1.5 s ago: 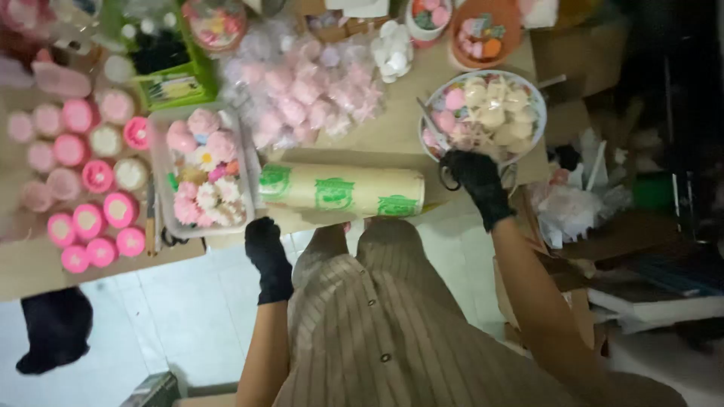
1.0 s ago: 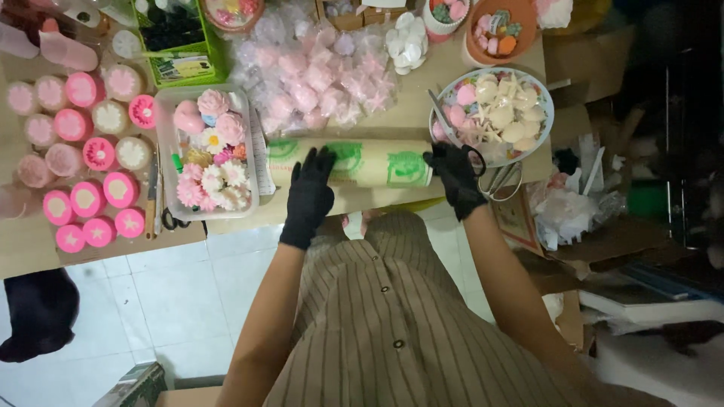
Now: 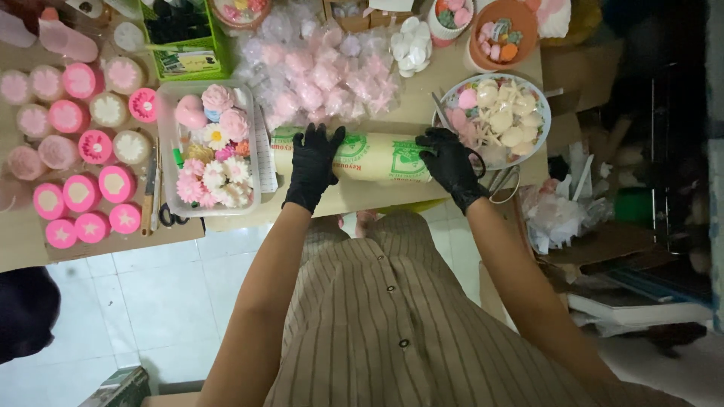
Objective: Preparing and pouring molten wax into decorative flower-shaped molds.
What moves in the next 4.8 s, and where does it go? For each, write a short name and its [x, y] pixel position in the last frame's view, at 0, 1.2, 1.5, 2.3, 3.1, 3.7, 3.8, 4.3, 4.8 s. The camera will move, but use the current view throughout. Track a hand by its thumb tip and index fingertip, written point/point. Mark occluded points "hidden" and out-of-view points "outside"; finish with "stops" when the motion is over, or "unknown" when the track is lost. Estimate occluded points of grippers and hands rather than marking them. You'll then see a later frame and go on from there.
roll of cling film with green print: [353, 156] [351, 160] [353, 158] [349, 158] [359, 155] [367, 156] [369, 156] [375, 153] [360, 168]
cream shell-shaped wax piece: hidden hidden hidden [503, 139] [503, 139] [503, 139] [503, 139] [458, 126] [404, 111]
left hand: [334, 181]/[342, 129] [340, 189]/[339, 140] [339, 188]/[339, 139] [339, 190]/[337, 131] [397, 171]/[390, 120] [412, 135]/[413, 132] [413, 135]/[414, 131] [410, 128]/[410, 126] [403, 116]/[396, 111]
right hand: [421, 157]/[421, 141] [426, 150]/[424, 143] [422, 149]/[422, 141] [416, 146]/[417, 139] [418, 140]/[416, 135] [498, 142]/[514, 136] [505, 141]/[529, 133] [502, 137]/[527, 127] [409, 118]/[405, 101]

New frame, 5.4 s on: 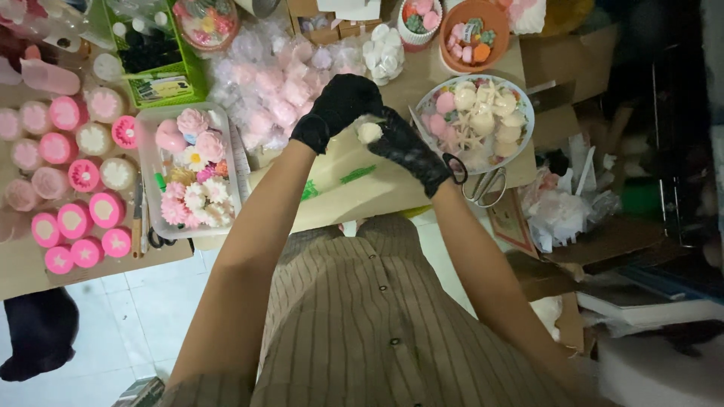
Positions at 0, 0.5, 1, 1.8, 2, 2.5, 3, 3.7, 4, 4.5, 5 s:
cream shell-shaped wax piece: [369, 132] [371, 130] [371, 127] [373, 125] [373, 124] [371, 122] [371, 117] [371, 107] [370, 87] [368, 86] [383, 104]
large black-handled scissors: [434, 148] [434, 148] [434, 148] [430, 133] [431, 138] [436, 151] [432, 149] [388, 155] [378, 150] [445, 137] hidden
left hand: [375, 103]/[374, 99] [367, 110]/[373, 111] [358, 114]/[363, 100] [370, 120]/[369, 112] [372, 121]/[368, 108] [372, 122]/[370, 111] [370, 119]/[368, 106] [368, 107]/[366, 100] [368, 90]/[370, 93] [344, 88]/[359, 85] [354, 108]/[372, 99]
right hand: [370, 150]/[366, 118] [365, 143]/[370, 110] [367, 140]/[369, 119] [430, 157]/[443, 149] [439, 170]/[444, 149] [450, 175]/[465, 146] [451, 170]/[460, 142] [396, 180]/[410, 158] [381, 178]/[395, 161] [443, 159]/[460, 150] [424, 141]/[409, 134]

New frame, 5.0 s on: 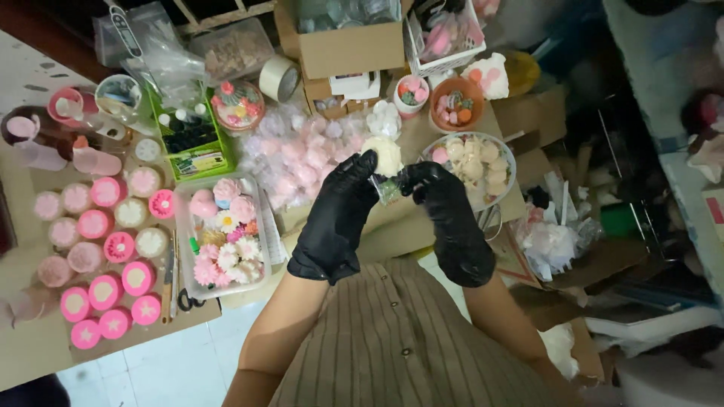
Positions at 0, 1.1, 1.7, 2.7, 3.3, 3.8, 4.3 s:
cream shell-shaped wax piece: [382, 156] [398, 211] [389, 198] [393, 192] [399, 208] [392, 212] [396, 218]
left hand: [368, 157]/[380, 150] [380, 199]/[399, 195] [380, 199]/[392, 180] [392, 200]/[397, 177] [399, 222]/[413, 196] [391, 227]/[396, 176] [393, 236]/[404, 208]
right hand: [423, 181]/[408, 177] [421, 200]/[427, 192] [427, 232]/[425, 182] [415, 190]/[413, 178] [401, 204]/[383, 197] [430, 240]/[442, 204] [421, 233]/[429, 220]

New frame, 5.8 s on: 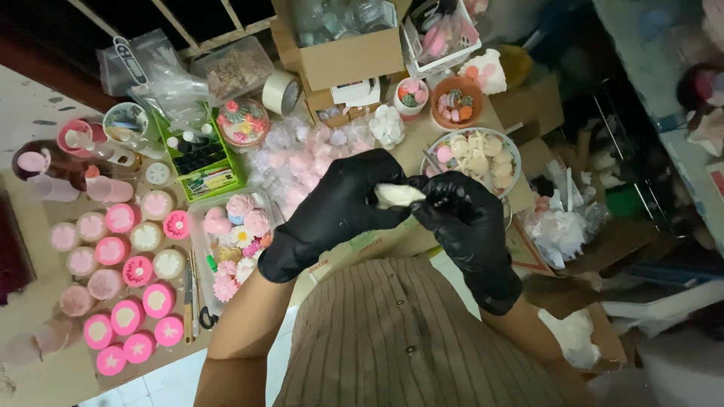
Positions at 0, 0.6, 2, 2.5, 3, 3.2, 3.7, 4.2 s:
cream shell-shaped wax piece: [398, 196] [412, 186] [413, 206] [404, 208] [409, 200] [412, 201] [406, 189] [411, 207]
left hand: [404, 215]/[402, 182] [414, 204]/[415, 173] [403, 215]/[406, 184] [406, 226]/[411, 186] [408, 217]/[406, 180] [409, 216]/[412, 181] [412, 199]/[409, 172] [417, 215]/[420, 174]
right hand: [413, 214]/[419, 197] [442, 205]/[469, 165] [413, 201]/[405, 187] [419, 211]/[402, 193] [430, 204]/[433, 185] [429, 208]/[435, 194] [421, 227]/[426, 204] [418, 222]/[425, 207]

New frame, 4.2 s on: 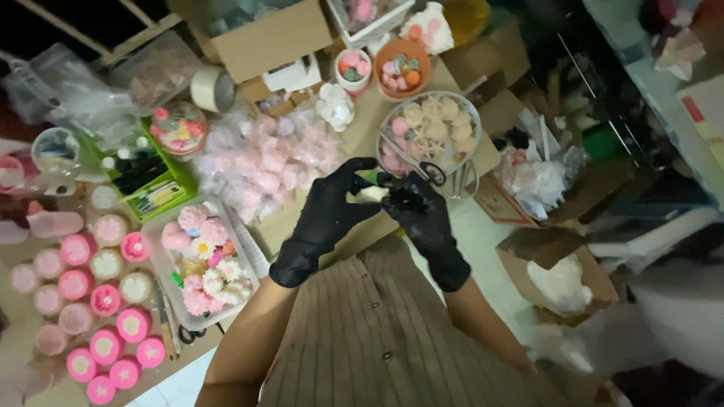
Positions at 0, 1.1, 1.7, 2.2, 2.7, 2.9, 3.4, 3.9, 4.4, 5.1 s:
roll of cling film with green print: [344, 225] [344, 225] [344, 225] [337, 212] [332, 208] [332, 206] [327, 219] [335, 215] [335, 215] [334, 209]
cream shell-shaped wax piece: [373, 194] [424, 119] [415, 114] hidden hidden hidden hidden hidden hidden hidden
left hand: [379, 204]/[374, 160] [279, 251]/[272, 237] [267, 273]/[262, 264] [284, 276]/[279, 269] [284, 252]/[276, 244] [284, 246]/[277, 238] [286, 242]/[285, 247] [284, 242]/[285, 247] [283, 245]/[276, 250] [331, 210]/[333, 201]
right hand: [384, 207]/[390, 191] [428, 120]/[428, 108] [414, 121]/[412, 104] [406, 157]/[402, 150] [403, 200]/[401, 174] [400, 197]/[406, 166] [367, 196]/[383, 159] [349, 204]/[355, 204] [348, 199]/[342, 197] [350, 203]/[346, 199]

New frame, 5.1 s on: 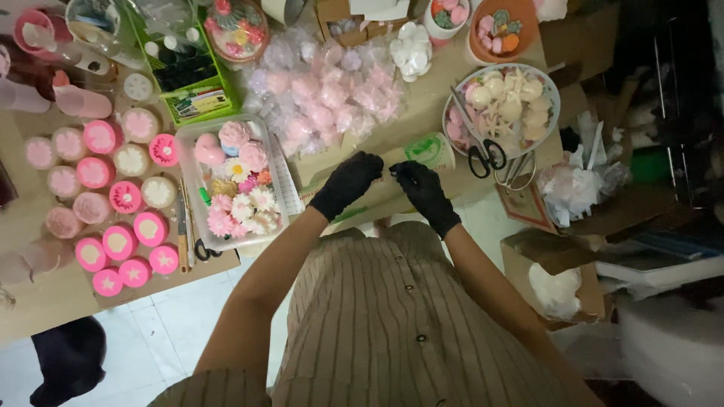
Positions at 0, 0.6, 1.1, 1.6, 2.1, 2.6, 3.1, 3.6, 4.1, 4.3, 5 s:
roll of cling film with green print: [382, 177] [379, 179] [398, 183] [442, 140] [427, 123] [383, 142] stops
small plastic cup of wax: [45, 253] [45, 253] [45, 253] [45, 253] [45, 253] [45, 253] [45, 253] [88, 279] [89, 277] [80, 280] [85, 276]
thin stirring stick: hidden hidden hidden hidden hidden [39, 265] [44, 280] [49, 291] [55, 285] [64, 279] [33, 287]
left hand: [376, 177]/[380, 168] [363, 165]/[363, 156] [336, 195]/[323, 194] [311, 219]/[322, 209] [253, 301]/[254, 289] [183, 334]/[191, 325] [133, 293]/[102, 289] [154, 274]/[124, 254] [155, 274]/[128, 252] [150, 276]/[118, 252] [153, 276]/[120, 249]
right hand: [399, 175]/[395, 169] [408, 165]/[406, 159] [436, 171]/[445, 151] [430, 159]/[448, 124] [418, 167]/[420, 140] [205, 228]/[184, 193] [107, 259]/[85, 256] [114, 275]/[109, 270] [118, 279]/[116, 270] [125, 276]/[122, 268] [107, 281]/[97, 272]

